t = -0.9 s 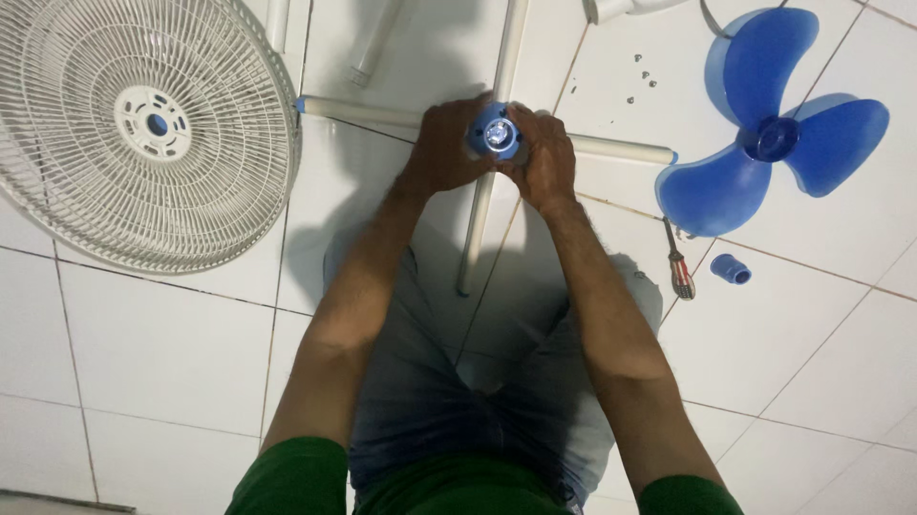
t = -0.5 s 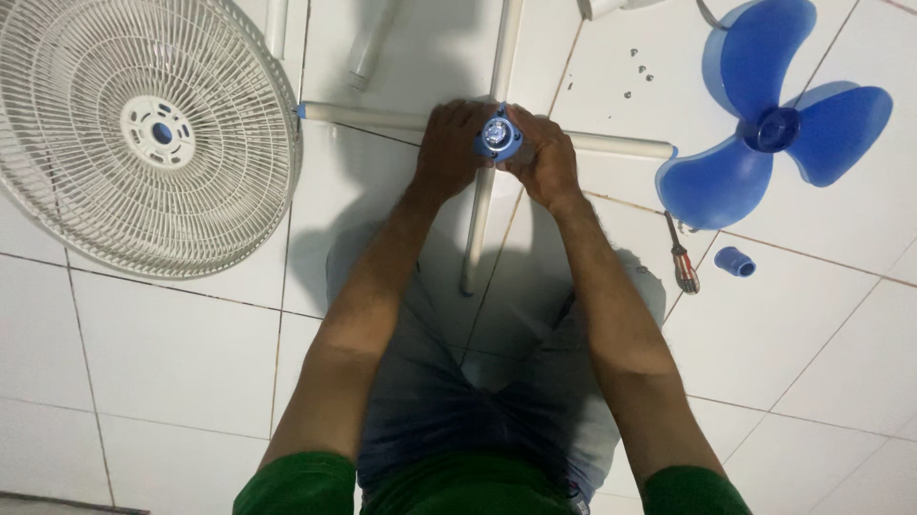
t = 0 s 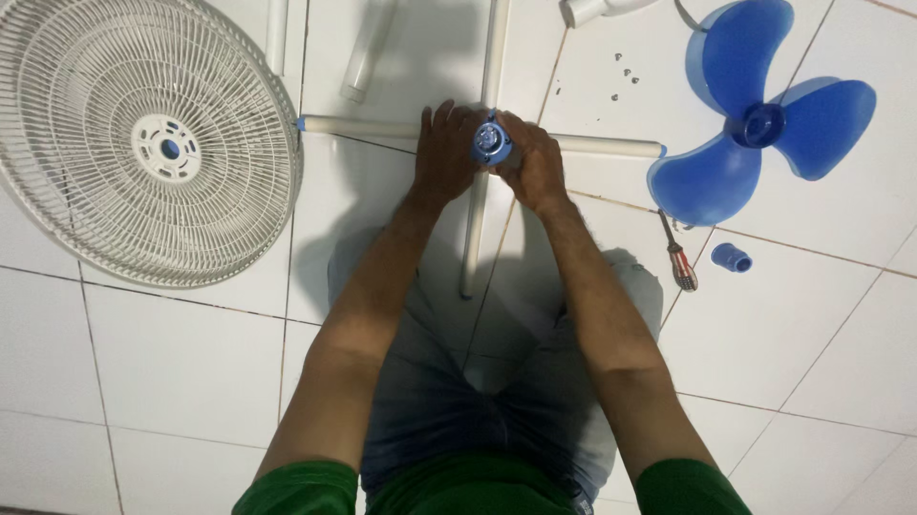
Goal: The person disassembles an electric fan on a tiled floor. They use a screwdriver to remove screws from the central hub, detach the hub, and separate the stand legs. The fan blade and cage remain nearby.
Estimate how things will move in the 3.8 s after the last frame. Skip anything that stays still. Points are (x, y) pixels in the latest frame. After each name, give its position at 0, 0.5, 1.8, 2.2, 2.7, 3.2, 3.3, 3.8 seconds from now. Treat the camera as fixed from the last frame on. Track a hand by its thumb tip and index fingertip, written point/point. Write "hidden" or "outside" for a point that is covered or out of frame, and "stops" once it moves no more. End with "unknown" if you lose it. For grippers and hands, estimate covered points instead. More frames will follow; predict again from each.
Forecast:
small metal screw: (615, 97) (615, 97) (615, 97) (615, 97) (615, 97) (614, 112) (586, 151) (542, 206)
left hand: (485, 159)/(480, 113) (484, 168)/(484, 113) (470, 160)/(480, 119) (471, 162)/(479, 122) (452, 158)/(473, 112) (494, 178)/(497, 149) (522, 183)/(523, 156) (539, 206)/(539, 198)
right hand: (485, 158)/(496, 113) (602, 125)/(615, 107) (557, 168)/(559, 144) (557, 168)/(559, 148) (583, 153)/(593, 134) (599, 113)/(601, 118) (576, 144)/(573, 154) (612, 225)/(610, 219)

